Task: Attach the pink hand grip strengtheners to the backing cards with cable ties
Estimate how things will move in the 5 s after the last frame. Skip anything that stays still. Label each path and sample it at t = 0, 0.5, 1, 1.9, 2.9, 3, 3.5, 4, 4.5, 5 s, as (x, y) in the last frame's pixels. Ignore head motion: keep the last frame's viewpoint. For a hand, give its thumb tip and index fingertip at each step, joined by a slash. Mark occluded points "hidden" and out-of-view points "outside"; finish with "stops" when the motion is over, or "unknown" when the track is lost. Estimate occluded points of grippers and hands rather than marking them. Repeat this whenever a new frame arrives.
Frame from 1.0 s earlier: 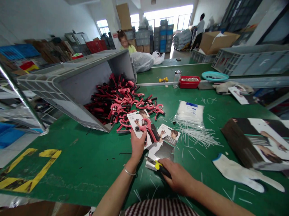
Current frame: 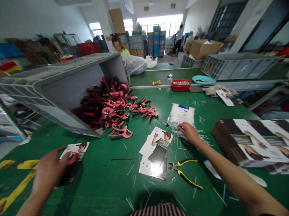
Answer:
printed backing card: (155, 158) (155, 158) (152, 153) (154, 148) (150, 153) (151, 154) (151, 148) (148, 153) (146, 157) (147, 152)
white cable tie: (177, 127) (169, 130) (155, 144) (156, 149) (163, 151) (163, 151) (161, 149) (157, 149) (153, 149) (150, 152)
left hand: (75, 151)/(77, 151) (159, 141)/(161, 137) (146, 145)/(146, 144) (154, 151)/(152, 144) (147, 150)/(147, 148) (148, 152)/(148, 150) (151, 149)/(150, 142) (145, 154)/(146, 151) (140, 159)/(141, 156) (147, 163)/(152, 160)
right hand: (178, 127)/(177, 129) (171, 131)/(170, 134) (156, 141)/(156, 143) (157, 150)/(155, 151) (157, 149)/(156, 149) (157, 150)/(156, 149) (154, 148)/(153, 148) (150, 149)/(149, 150) stops

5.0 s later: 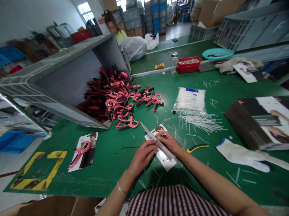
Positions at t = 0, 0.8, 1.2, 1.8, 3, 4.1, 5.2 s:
printed backing card: (154, 140) (148, 147) (147, 147) (147, 145) (146, 143) (163, 145) (162, 142)
white cable tie: (158, 140) (154, 139) (153, 140) (152, 143) (153, 142) (164, 144) hidden
white cable tie: hidden hidden hidden hidden hidden (180, 111) (165, 123)
left hand: (155, 151)/(160, 147) (148, 151)/(151, 151) (144, 154)/(146, 153) (144, 152)/(146, 153) (143, 144)/(141, 138) (153, 133)/(155, 132) (151, 131)/(151, 128)
right hand: (158, 138)/(157, 137) (153, 140)/(153, 140) (152, 141)/(151, 141) (152, 142)/(147, 143) (163, 136)/(162, 137) (183, 109)/(184, 111) (161, 124)/(161, 126)

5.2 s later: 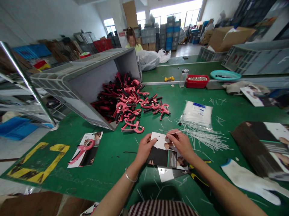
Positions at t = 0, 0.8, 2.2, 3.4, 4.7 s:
printed backing card: (168, 152) (168, 156) (165, 162) (164, 157) (163, 147)
pink hand grip strengthener: (133, 127) (133, 127) (133, 127) (133, 128) (163, 150)
white cable tie: (172, 134) (169, 138) (170, 155) (164, 159) hidden
left hand: (157, 139)/(157, 136) (152, 136)/(159, 138) (157, 151)/(160, 150) (155, 155)/(153, 151) (157, 146)/(157, 145)
right hand: (168, 134)/(168, 136) (163, 139)/(162, 140) (160, 148)/(158, 145) (141, 133)/(138, 130) (169, 154)/(166, 149)

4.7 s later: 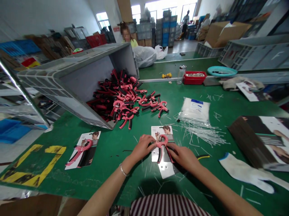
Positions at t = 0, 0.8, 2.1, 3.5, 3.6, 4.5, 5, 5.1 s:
printed backing card: (163, 145) (163, 145) (163, 145) (163, 145) (163, 145) (164, 138) (161, 139) (161, 139)
pink hand grip strengthener: (163, 146) (164, 148) (163, 147) (164, 140) (165, 137) (162, 136) stops
left hand: (157, 143)/(157, 142) (164, 140)/(164, 140) (165, 143)/(166, 143) (165, 138)/(163, 139) (166, 143)/(164, 143) (157, 146)/(153, 145) (159, 149)/(158, 151) (159, 149)/(157, 151)
right hand: (169, 150)/(166, 146) (164, 147)/(163, 148) (165, 147)/(165, 149) (167, 139)/(166, 138) (167, 137)/(166, 136) (161, 147)/(161, 145) (163, 146)/(162, 146) (163, 148)/(162, 149)

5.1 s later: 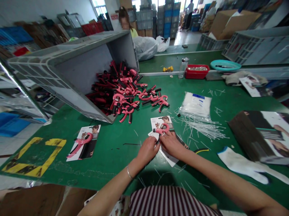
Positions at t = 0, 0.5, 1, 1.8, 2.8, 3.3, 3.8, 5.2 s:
printed backing card: (163, 132) (166, 132) (166, 125) (166, 125) (165, 125) (167, 126) (166, 126) (170, 126)
pink hand grip strengthener: (162, 131) (165, 132) (166, 128) stops
white cable tie: hidden (162, 143) (165, 135) (163, 136) (164, 137) (164, 134) (167, 137) hidden
left hand: (160, 143)/(158, 145) (158, 142)/(160, 144) (160, 137)/(162, 138) (163, 136)/(164, 136) (164, 137)/(165, 139) (162, 137)/(163, 139) (165, 137)/(165, 139) (161, 135)/(160, 133)
right hand: (163, 142)/(162, 142) (166, 144)/(164, 146) (170, 137)/(166, 134) (165, 135)/(165, 137) (166, 136)/(165, 136) (166, 137)/(165, 138) (169, 137)/(169, 135) (203, 166)/(197, 154)

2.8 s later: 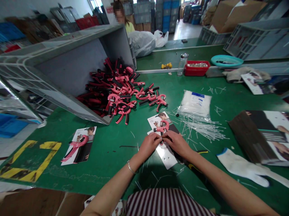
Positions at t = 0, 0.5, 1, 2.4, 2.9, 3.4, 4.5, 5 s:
yellow-handled cutting pliers: (191, 163) (191, 163) (191, 163) (194, 162) (183, 135) (175, 138) (170, 141) (194, 148)
printed backing card: (161, 129) (163, 129) (161, 130) (166, 128) (165, 131) (164, 133) (164, 132) (113, 143)
pink hand grip strengthener: (163, 129) (163, 129) (163, 130) (164, 128) (164, 130) (163, 131) (164, 130) (108, 144)
left hand: (161, 139)/(162, 141) (159, 139)/(161, 141) (163, 139)/(162, 142) (159, 137)/(158, 135) (157, 136)/(157, 133) (159, 138)/(159, 131) (160, 138)/(161, 131) (100, 151)/(100, 145)
right hand: (164, 138)/(162, 139) (163, 139)/(163, 140) (166, 139)/(166, 137) (201, 170)/(196, 156) (184, 139)/(180, 126) (177, 142)/(174, 139) (175, 144)/(169, 131) (197, 155)/(192, 145)

